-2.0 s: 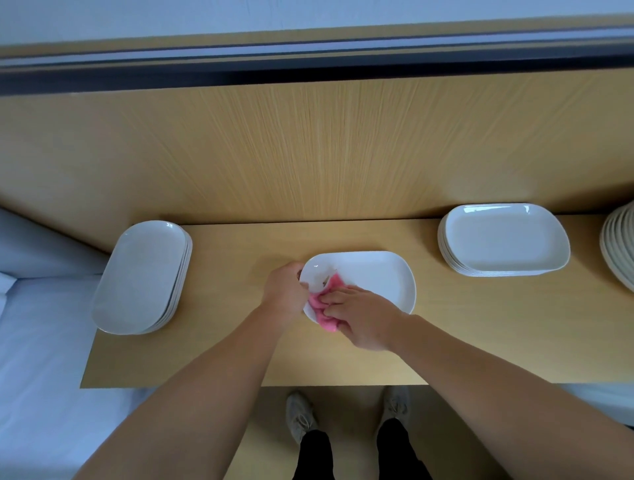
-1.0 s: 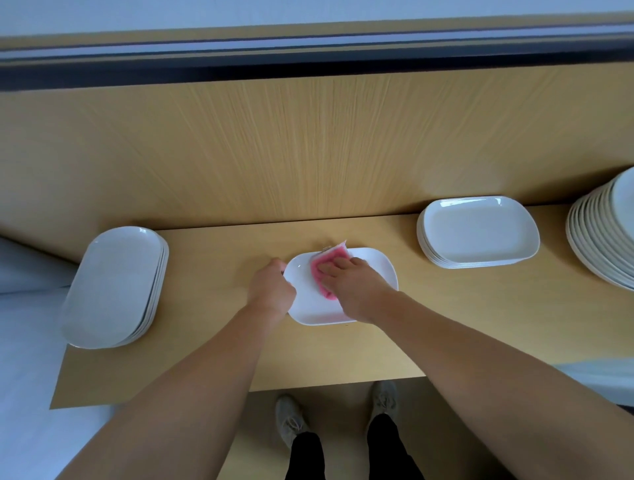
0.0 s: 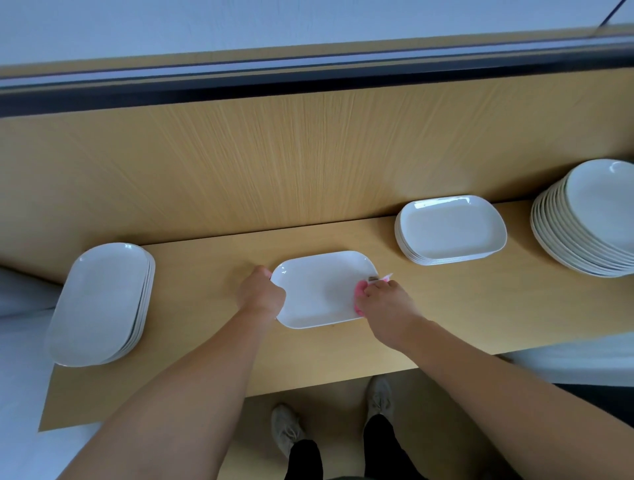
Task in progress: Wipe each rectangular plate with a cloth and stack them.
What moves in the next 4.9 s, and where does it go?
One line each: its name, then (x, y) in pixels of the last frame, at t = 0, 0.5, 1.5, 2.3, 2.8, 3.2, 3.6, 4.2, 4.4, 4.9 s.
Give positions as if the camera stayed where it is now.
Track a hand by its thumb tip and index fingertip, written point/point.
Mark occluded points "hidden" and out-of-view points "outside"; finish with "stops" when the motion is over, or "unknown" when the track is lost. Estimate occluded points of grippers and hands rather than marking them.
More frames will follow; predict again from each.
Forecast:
pink cloth: (365, 293) (372, 294) (379, 287) (387, 244) (363, 253) (300, 257) (292, 261) (353, 251) (356, 256) (319, 290)
white rectangular plate: (325, 289) (324, 287) (323, 286) (324, 263) (320, 285) (321, 282) (324, 283) (323, 285) (322, 290) (329, 286)
left hand: (269, 291)/(273, 277) (277, 290)/(267, 273) (282, 315)/(298, 289) (286, 266)/(288, 255) (285, 263)/(290, 257) (292, 282)/(287, 280) (292, 283)/(288, 277) (287, 286)/(285, 275) (291, 289)/(292, 280) (289, 277)/(294, 284)
right hand: (376, 305)/(364, 283) (383, 305)/(382, 310) (388, 299)/(386, 304) (385, 255)/(390, 259) (363, 266)/(367, 269) (309, 270)/(291, 250) (311, 278)/(284, 261) (363, 261)/(352, 248) (358, 274)/(347, 250) (330, 321)/(301, 292)

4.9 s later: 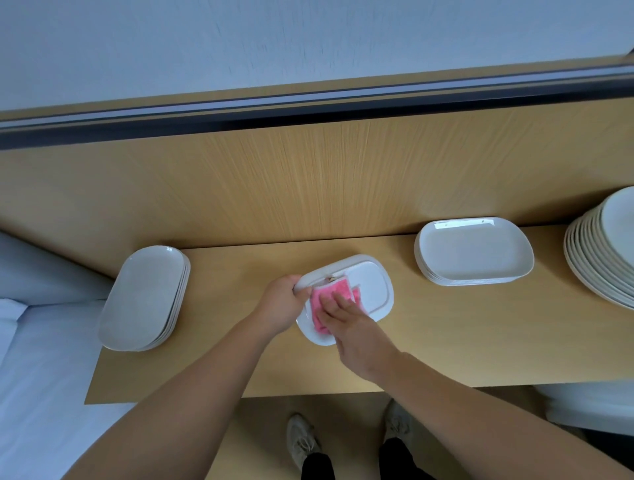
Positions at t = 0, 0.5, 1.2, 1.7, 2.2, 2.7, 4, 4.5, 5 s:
pink cloth: (334, 302) (379, 282) (357, 324) (342, 324) (388, 318) (368, 256) (228, 276) (237, 271) (382, 266)
white rectangular plate: (344, 299) (340, 300) (347, 298) (350, 293) (348, 293) (327, 274) (152, 289) (155, 290) (143, 295)
left hand: (306, 287)/(310, 294) (306, 291)/(306, 294) (312, 299)/(310, 303) (321, 303)/(322, 310) (321, 297)/(320, 299) (309, 292)/(307, 283) (133, 341)/(147, 317) (160, 324)/(160, 318) (294, 282)/(292, 272)
right hand: (343, 332)/(317, 302) (387, 306)/(365, 281) (357, 355)/(348, 320) (356, 391)/(334, 346) (400, 349)/(386, 337) (378, 275)/(366, 269) (246, 299)/(230, 291) (253, 292)/(236, 283) (390, 292)/(383, 285)

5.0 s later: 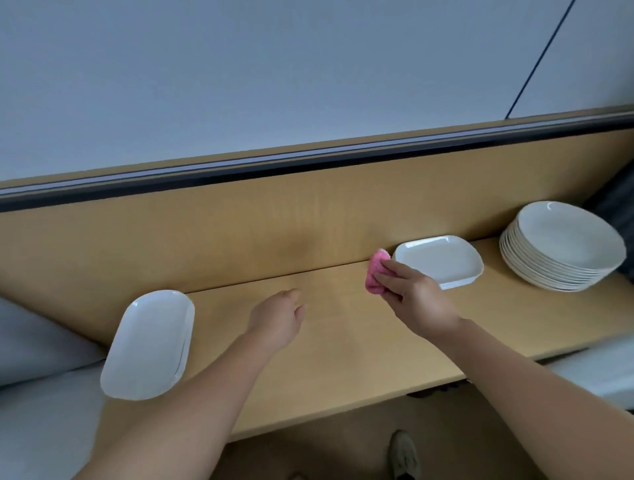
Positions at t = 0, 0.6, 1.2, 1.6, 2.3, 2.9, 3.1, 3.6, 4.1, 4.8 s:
pink cloth: (377, 272) (491, 264) (496, 261) (503, 259) (441, 259) (384, 289) (368, 301) (350, 313) (329, 323) (362, 337)
white rectangular plate: (440, 260) (440, 260) (434, 263) (436, 259) (378, 288) (350, 326) (354, 326) stops
left hand: (303, 301)/(298, 295) (406, 262)/(396, 263) (394, 270)/(387, 266) (395, 262)/(389, 260) (329, 289)/(329, 291) (301, 329)/(301, 330) (308, 329)/(308, 333) (307, 332)/(320, 330) (306, 333)/(319, 334) (307, 329)/(314, 328)
right hand: (387, 293)/(381, 286) (499, 281)/(493, 275) (504, 275)/(498, 271) (510, 276)/(504, 269) (453, 276)/(445, 269) (395, 303)/(389, 302) (381, 318)/(372, 317) (352, 332)/(336, 307) (335, 343)/(314, 329) (373, 346)/(358, 357)

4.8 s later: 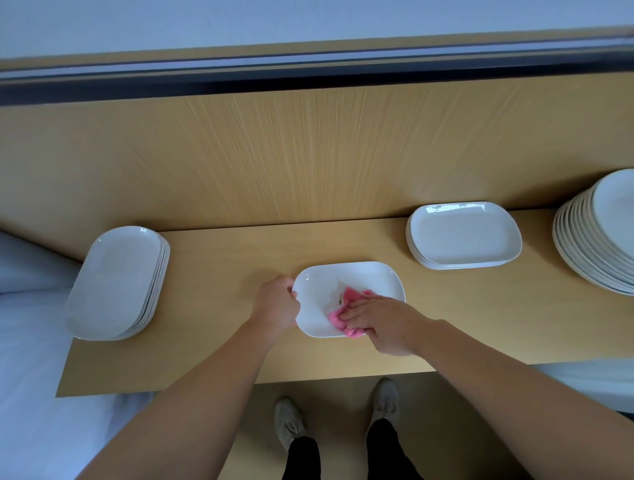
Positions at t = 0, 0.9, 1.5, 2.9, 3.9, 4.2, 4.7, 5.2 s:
pink cloth: (351, 311) (365, 275) (379, 303) (395, 273) (373, 235) (337, 242) (308, 243) (320, 247)
white rectangular plate: (349, 299) (347, 297) (346, 296) (348, 294) (330, 266) (326, 267) (330, 270) (325, 278)
left hand: (290, 292)/(298, 291) (336, 328)/(326, 279) (342, 329)/(327, 277) (302, 327)/(319, 323) (299, 254)/(296, 238) (300, 266)/(296, 247) (295, 268)/(299, 266) (291, 277)/(290, 268)
right hand: (361, 323)/(343, 332) (382, 294)/(364, 295) (396, 320)/(379, 310) (409, 279)/(386, 274) (388, 245)/(365, 220) (359, 256)/(334, 244) (327, 265)/(291, 236) (341, 258)/(305, 239)

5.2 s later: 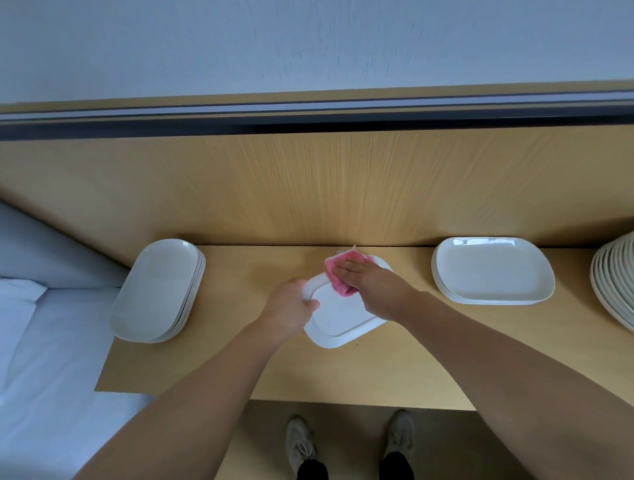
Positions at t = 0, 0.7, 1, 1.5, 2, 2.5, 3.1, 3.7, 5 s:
pink cloth: (345, 271) (390, 292) (362, 324) (347, 324) (370, 293) (353, 288) (356, 284) (392, 278) (250, 274)
white rectangular plate: (348, 302) (343, 305) (351, 294) (351, 294) (348, 295) (352, 294) (354, 298) (354, 295) (192, 274)
left hand: (315, 299)/(314, 289) (313, 302)/(312, 296) (318, 299)/(317, 295) (320, 300)/(320, 301) (316, 301)/(319, 295) (325, 296)/(328, 285) (324, 300)/(328, 292) (324, 296)/(324, 288) (142, 326)/(154, 302)
right hand: (364, 284)/(331, 263) (395, 309)/(381, 294) (362, 347)/(360, 311) (359, 381)/(339, 339) (374, 314)/(355, 285) (370, 312)/(342, 290) (368, 303)/(342, 281) (401, 291)/(387, 293) (264, 265)/(268, 287)

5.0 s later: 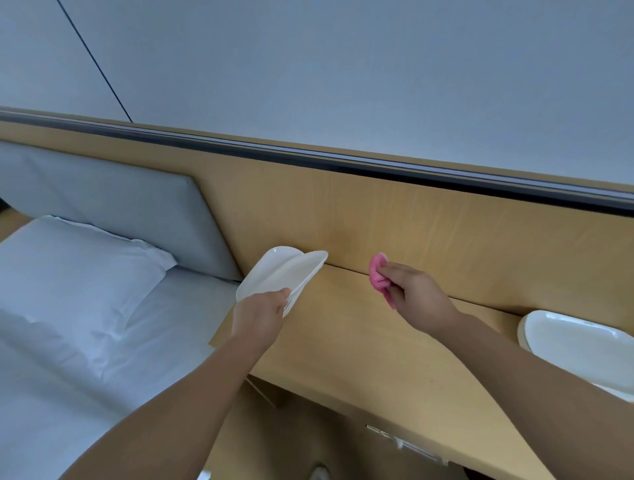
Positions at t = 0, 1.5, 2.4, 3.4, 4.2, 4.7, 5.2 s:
pink cloth: (380, 276) (463, 305) outside outside (523, 321) (470, 329) (451, 340)
white rectangular plate: (292, 281) (262, 283) stops
white rectangular plate: (584, 351) (584, 351) (584, 351) (583, 346) (450, 345) (441, 350) (444, 351)
left hand: (280, 297)/(288, 283) (379, 302)/(380, 299) (529, 329)/(520, 326) (518, 321)/(518, 316) (398, 321)/(399, 321) (398, 328)/(395, 332) (407, 370)/(399, 318)
right hand: (391, 273)/(393, 288) (481, 310)/(474, 320) outside outside (540, 333)/(536, 338) (487, 345)/(479, 343) (449, 360)/(439, 328)

